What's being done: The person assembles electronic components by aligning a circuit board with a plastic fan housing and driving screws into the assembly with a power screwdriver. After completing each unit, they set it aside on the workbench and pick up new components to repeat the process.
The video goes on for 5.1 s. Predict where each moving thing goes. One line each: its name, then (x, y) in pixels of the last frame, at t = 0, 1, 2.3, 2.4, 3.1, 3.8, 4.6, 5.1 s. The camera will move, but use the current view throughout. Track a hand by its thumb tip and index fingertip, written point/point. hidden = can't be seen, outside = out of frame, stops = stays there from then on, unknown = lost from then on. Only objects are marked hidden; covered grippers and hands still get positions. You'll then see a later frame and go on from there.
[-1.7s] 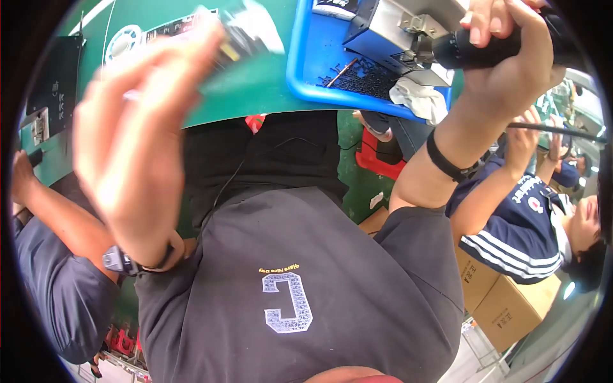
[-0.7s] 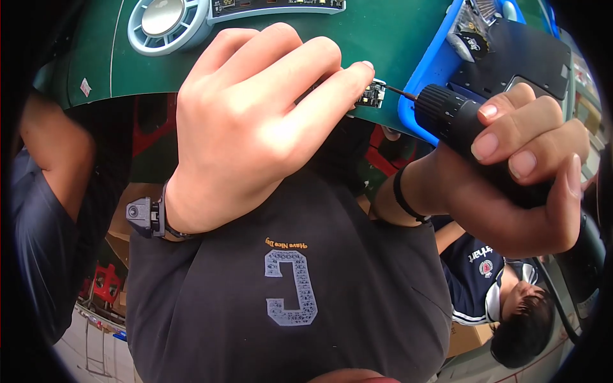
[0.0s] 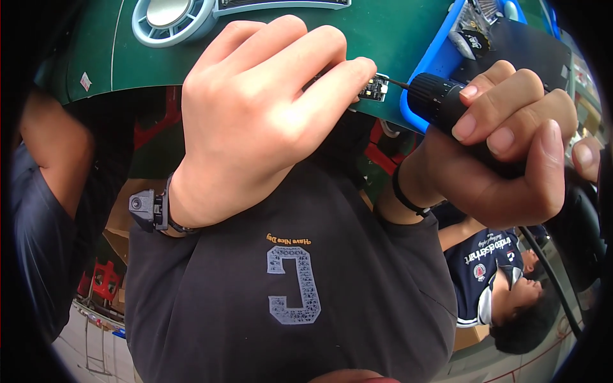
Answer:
black power screwdriver: (488, 139) (537, 158) (478, 172) (476, 170) (516, 214) (549, 169) (458, 102) (450, 112)
light blue fan housing with circuit board: (369, 88) (305, 73) (314, 85) (310, 85) (313, 77) (315, 70) (306, 76) (308, 79)
left hand: (336, 90)/(362, 61) (288, 83)/(306, 59) (318, 95)/(339, 49) (316, 94)/(337, 46) (300, 88)/(316, 58) (297, 79)/(317, 55) (328, 81)/(317, 13) (328, 84)/(321, 22)
right hand: (547, 169)/(550, 145) (571, 177)/(560, 167) (529, 228)/(525, 206) (529, 225)/(524, 203) (541, 258)/(529, 246) (579, 197)/(569, 186) (546, 161)/(526, 138) (549, 166)/(542, 147)

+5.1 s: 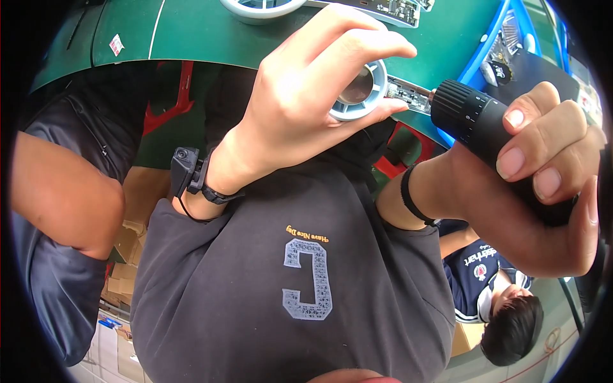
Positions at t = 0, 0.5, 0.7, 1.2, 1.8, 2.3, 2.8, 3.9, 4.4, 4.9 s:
black power screwdriver: (508, 148) (511, 149) (517, 148) (540, 229) (545, 206) (542, 234) (487, 195) (482, 181) (481, 177) (464, 165)
light blue fan housing with circuit board: (383, 91) (384, 86) (385, 78) (379, 87) (351, 84) (352, 76) (367, 88) (375, 91) stops
left hand: (392, 97)/(416, 45) (384, 97)/(404, 43) (387, 89)/(408, 40) (380, 96)/(398, 57) (352, 90)/(364, 64) (354, 82)/(364, 53) (370, 103)/(396, 50) (383, 100)/(412, 39) (375, 97)/(405, 43) (369, 93)/(406, 46)
right hand: (563, 193)/(562, 182) (570, 188)/(574, 181) (574, 163)/(574, 147) (572, 256)/(567, 244) (567, 214)/(555, 209) (557, 250)/(565, 241) (512, 267)/(510, 243) (504, 250)/(506, 236) (504, 247)/(510, 237) (501, 230)/(507, 221)

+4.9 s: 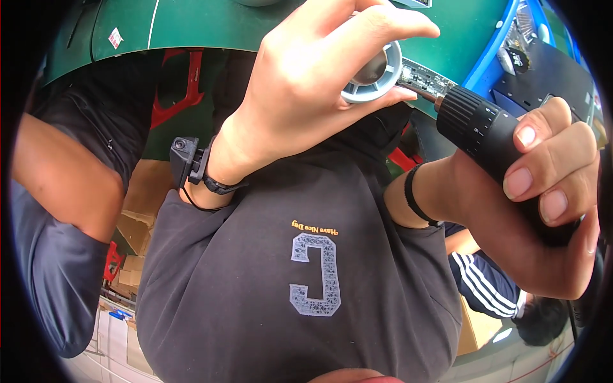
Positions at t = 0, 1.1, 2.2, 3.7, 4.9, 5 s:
black power screwdriver: (508, 158) (547, 287) (404, 187) (331, 126) (303, 57) (300, 57)
light blue fan housing with circuit board: (400, 73) (404, 74) (356, 37) (347, 22) (336, 21) (327, 16)
left hand: (395, 75)/(433, 20) (402, 65)/(441, 49) (341, 44)/(355, 10) (336, 30)/outside (293, 21)/outside (291, 20)/outside
right hand: (545, 235)/(553, 226) (530, 234)/(586, 261) (361, 147)/(393, 151) (327, 110)/(342, 95) (316, 60)/(305, 38) (317, 57)/(306, 35)

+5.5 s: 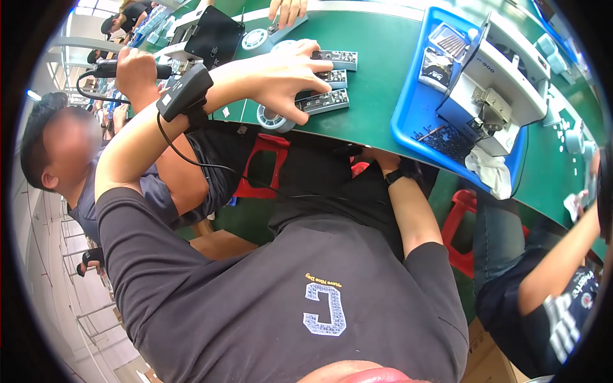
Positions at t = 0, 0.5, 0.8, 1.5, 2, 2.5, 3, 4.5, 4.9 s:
black power screwdriver: (349, 150) hidden hidden hidden (400, 201) (464, 101) (451, 92) (525, 122) (447, 111)
light blue fan housing with circuit board: (305, 105) outside outside outside hidden hidden hidden hidden hidden
light blue fan housing with circuit board: (321, 79) outside outside hidden hidden hidden hidden hidden hidden
light blue fan housing with circuit board: (272, 36) (272, 36) (272, 36) (272, 36) (329, 74) (362, 124) (346, 123) (355, 119) (366, 116)
left hand: (296, 114)/(320, 90) (371, 2)/outside outside (307, 9)/outside (324, 81)/(322, 66) (353, 126)/(355, 105) (350, 126)/(355, 107) (346, 121)/(350, 104) (359, 118)/(360, 98)
right hand: (358, 147)/(353, 131) (364, 138)/(364, 124) (373, 138)/(374, 126) (371, 145)/(371, 134) (363, 206)/(375, 171) (500, 74)/(488, 41) (493, 78)/(459, 43) (567, 89)/(549, 87) (477, 65)/(465, 74)

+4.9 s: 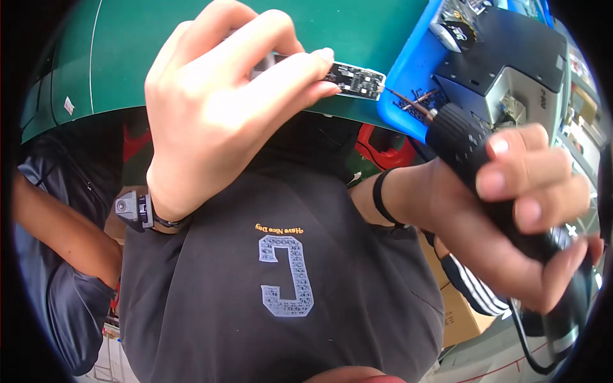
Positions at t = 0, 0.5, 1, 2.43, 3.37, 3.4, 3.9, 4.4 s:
black power screwdriver: (508, 206) (503, 168) (491, 152) (527, 186) (463, 198) (461, 197) (452, 193) (493, 220)
light blue fan housing with circuit board: (330, 77) (324, 76) (319, 76) (318, 79) (301, 77) (299, 78) (297, 75) (308, 69)
left hand: (320, 82)/(335, 53) (313, 84)/(327, 53) (310, 81)/(320, 54) (296, 83)/(313, 59) (294, 86)/(300, 56) (293, 86)/(299, 56) (290, 84)/(296, 57) (284, 77)/(298, 52)
right hand: (563, 292)/(559, 243) (576, 234)/(537, 190) (575, 198)/(544, 150) (572, 231)/(565, 208) (535, 257)/(502, 219) (534, 257)/(497, 220) (514, 242)/(524, 215) (532, 269)/(550, 249)

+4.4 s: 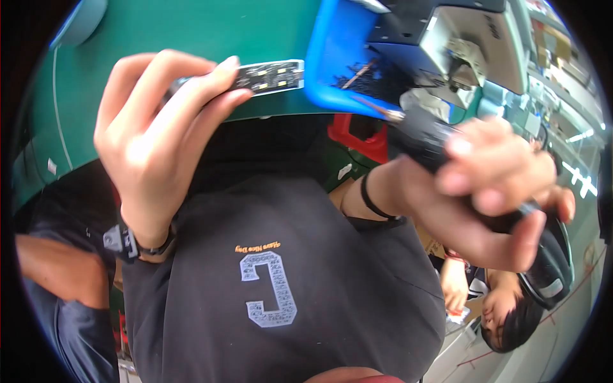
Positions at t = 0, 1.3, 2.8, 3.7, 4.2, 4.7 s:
black power screwdriver: (474, 182) (419, 125) (229, 22) (490, 194) (462, 200) (311, 290)
light blue fan housing with circuit board: (239, 79) (198, 93) (211, 78) (167, 119) (190, 115) (222, 142)
left hand: (221, 93)/(223, 65) (216, 81)/(170, 21) (242, 72)/(187, 19) (186, 121)/(138, 89) (205, 116)/(165, 78) (229, 109)/(208, 125)

